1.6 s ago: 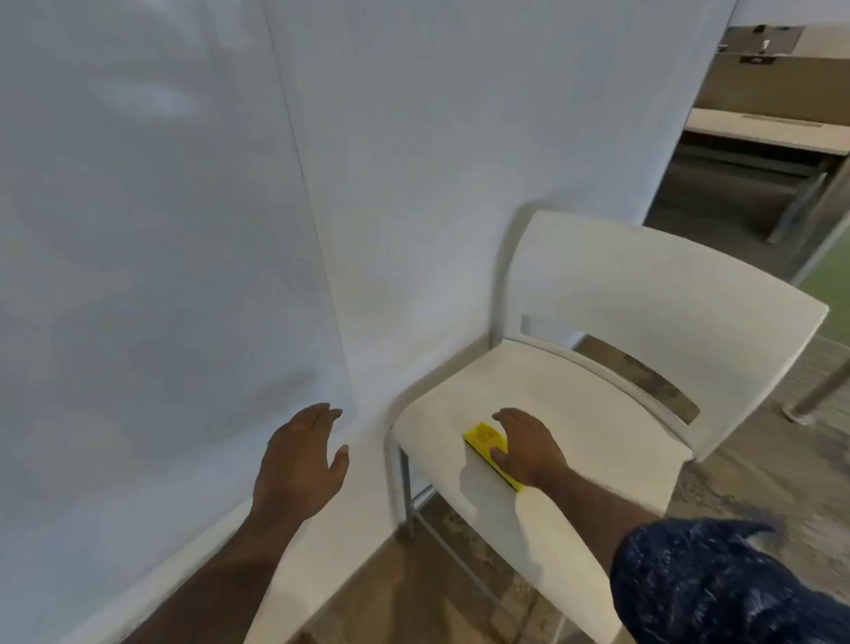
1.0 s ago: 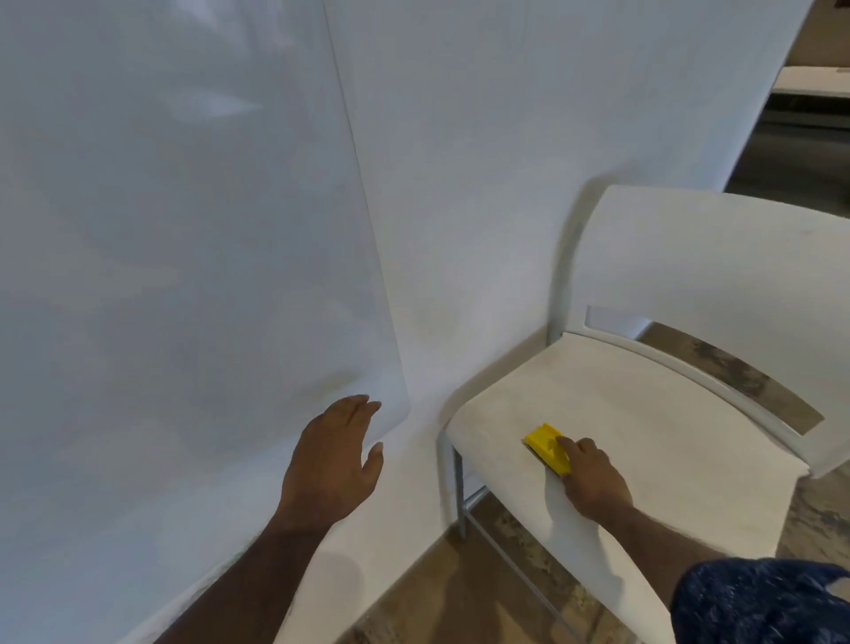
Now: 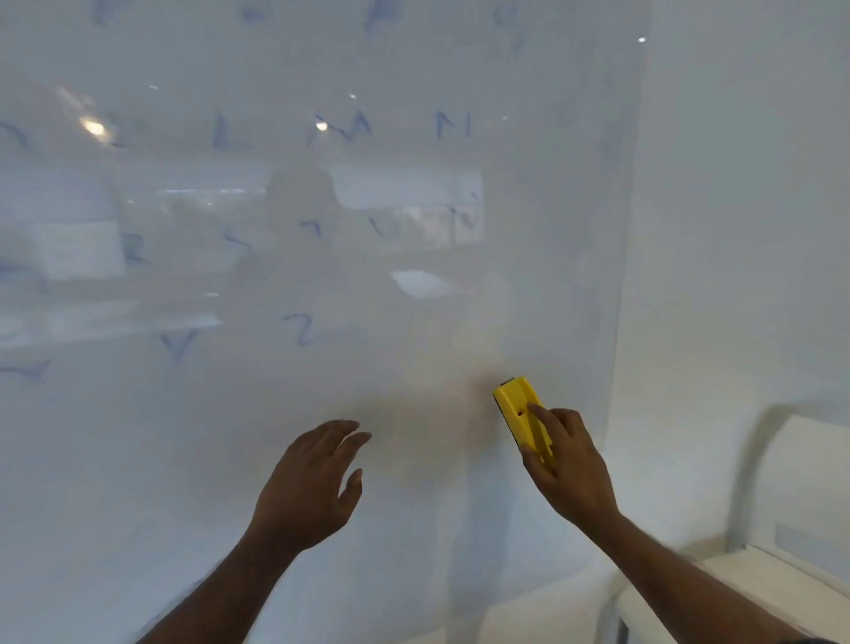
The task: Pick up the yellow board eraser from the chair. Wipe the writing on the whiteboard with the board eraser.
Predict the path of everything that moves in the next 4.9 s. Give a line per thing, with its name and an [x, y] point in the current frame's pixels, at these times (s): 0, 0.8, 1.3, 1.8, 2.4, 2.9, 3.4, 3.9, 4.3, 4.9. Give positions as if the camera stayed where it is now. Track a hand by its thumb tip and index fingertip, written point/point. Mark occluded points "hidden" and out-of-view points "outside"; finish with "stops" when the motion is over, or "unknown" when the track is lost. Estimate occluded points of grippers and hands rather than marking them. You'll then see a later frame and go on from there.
yellow board eraser: [526, 420] [75, 156] outside outside outside outside outside outside outside outside
left hand: [354, 475]/[361, 443] outside outside outside outside outside outside outside outside outside
right hand: [523, 448]/[531, 408] [109, 212]/[90, 142] outside outside outside outside outside outside outside outside

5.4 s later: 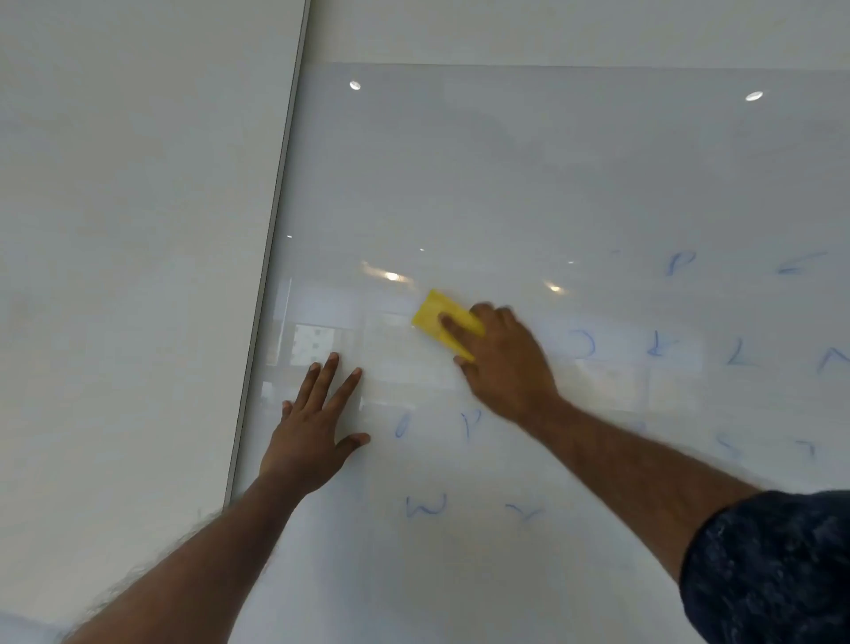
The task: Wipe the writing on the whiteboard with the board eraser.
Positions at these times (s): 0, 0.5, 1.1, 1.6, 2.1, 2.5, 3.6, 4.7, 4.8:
yellow board eraser: [449, 327] [468, 351] [420, 437] [414, 437] [418, 440] [477, 406] [540, 410] [560, 418] [527, 504]
left hand: [366, 432]/[352, 366] [366, 433]/[354, 368] [364, 447]/[349, 392] [359, 455]/[347, 397] [356, 456]/[346, 399] [366, 467]/[346, 405] [397, 476]/[382, 422] [441, 450]/[427, 390] [441, 450]/[427, 390]
right hand: [460, 363]/[446, 318] [475, 392]/[467, 345] [442, 475]/[416, 436] [440, 467]/[409, 433] [448, 463]/[413, 436] [496, 436]/[473, 394] [555, 444]/[537, 398] [567, 455]/[555, 409] [548, 528]/[524, 491]

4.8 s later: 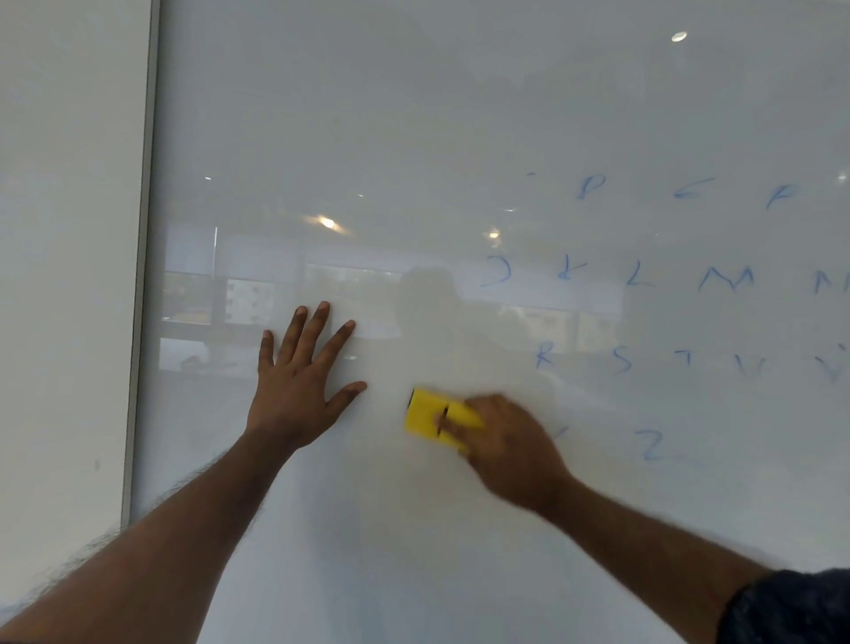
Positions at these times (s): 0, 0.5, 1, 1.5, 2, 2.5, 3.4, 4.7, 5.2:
yellow board eraser: [445, 422] [472, 389] [521, 243] [556, 197] [572, 149] [630, 175] [567, 421] [625, 319] [621, 330]
left hand: [360, 379]/[345, 320] [360, 381]/[345, 323] [379, 366]/[368, 308] [416, 342]/[399, 279] [460, 308]/[446, 251] [459, 308]/[445, 252] [484, 381]/[478, 329] [490, 403]/[475, 347] [517, 343]/[507, 284]
right hand: [464, 442]/[441, 410] [491, 417]/[468, 382] [528, 279]/[516, 231] [559, 235]/[556, 184] [575, 181]/[574, 129] [629, 211]/[634, 159] [586, 442]/[567, 410] [632, 354]/[630, 307] [633, 367]/[621, 324]

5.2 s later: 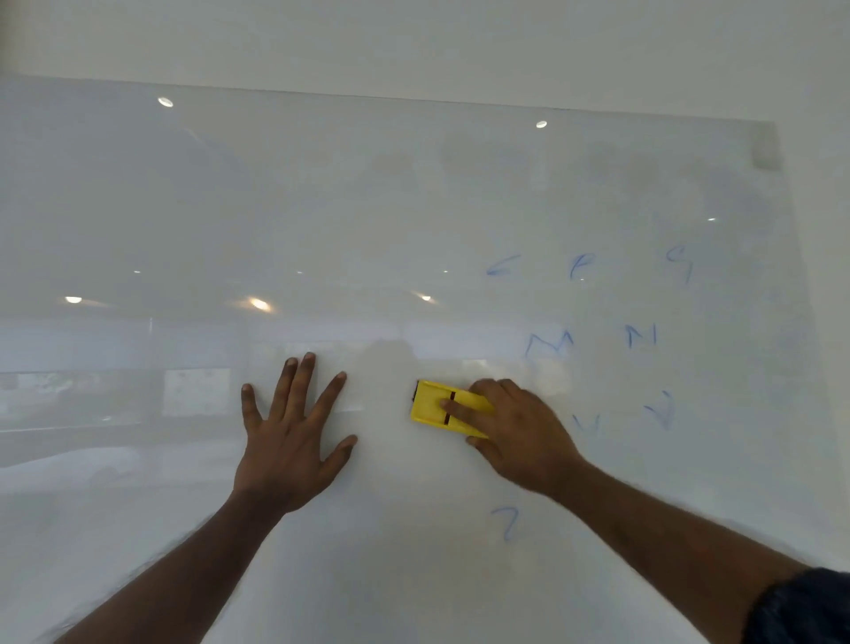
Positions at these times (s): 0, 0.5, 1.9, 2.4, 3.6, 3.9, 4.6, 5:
yellow board eraser: [452, 409] [468, 346] [576, 285] [626, 286] [567, 379] [613, 380] [683, 404] [565, 431]
left hand: [350, 437]/[337, 376] [388, 391]/[375, 335] [424, 369]/[406, 317] [434, 360]/[418, 309] [424, 391]/[410, 339] [415, 414]/[405, 362] [416, 414]/[406, 366] [407, 442]/[399, 392]
right hand: [471, 444]/[446, 404] [489, 374]/[468, 334] [576, 318]/[574, 271] [614, 314]/[632, 276] [551, 407]/[571, 368] [599, 405]/[621, 370] [664, 421]/[692, 392] [552, 463]/[567, 416]

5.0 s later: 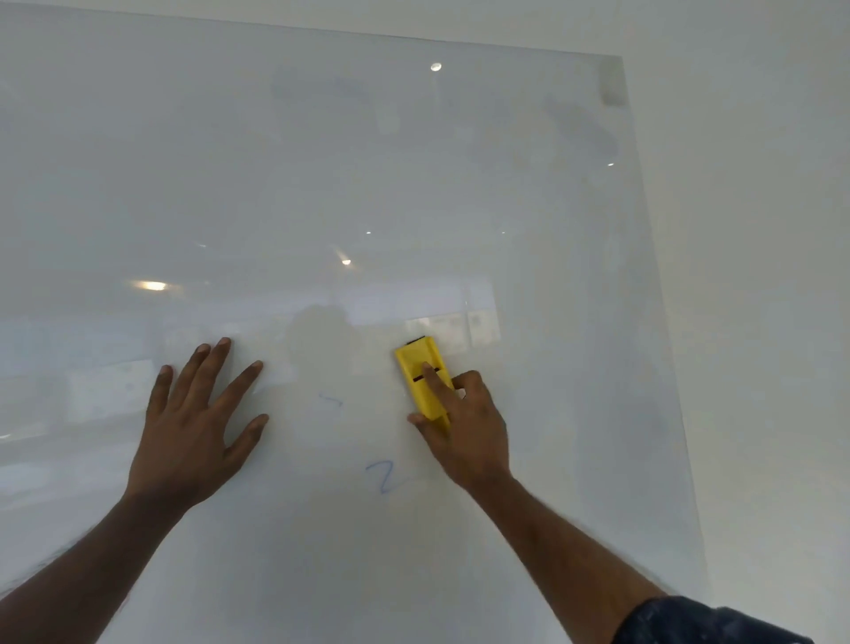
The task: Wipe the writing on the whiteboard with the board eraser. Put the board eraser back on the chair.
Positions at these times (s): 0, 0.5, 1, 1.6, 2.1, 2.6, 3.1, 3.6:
yellow board eraser: [426, 380] [288, 438] [381, 442] [458, 454] [393, 484] [485, 526] outside outside
left hand: [259, 415]/[250, 364] [235, 441]/[220, 380] [233, 463]/[216, 399] [233, 483]/[209, 417] [244, 500]/[213, 432] [362, 575]/[346, 511] outside outside
right hand: [415, 412]/[429, 364] [278, 481]/[291, 422] [365, 480]/[383, 434] [431, 481]/[456, 442] [387, 533]/[395, 479] [484, 572]/[492, 514] outside outside

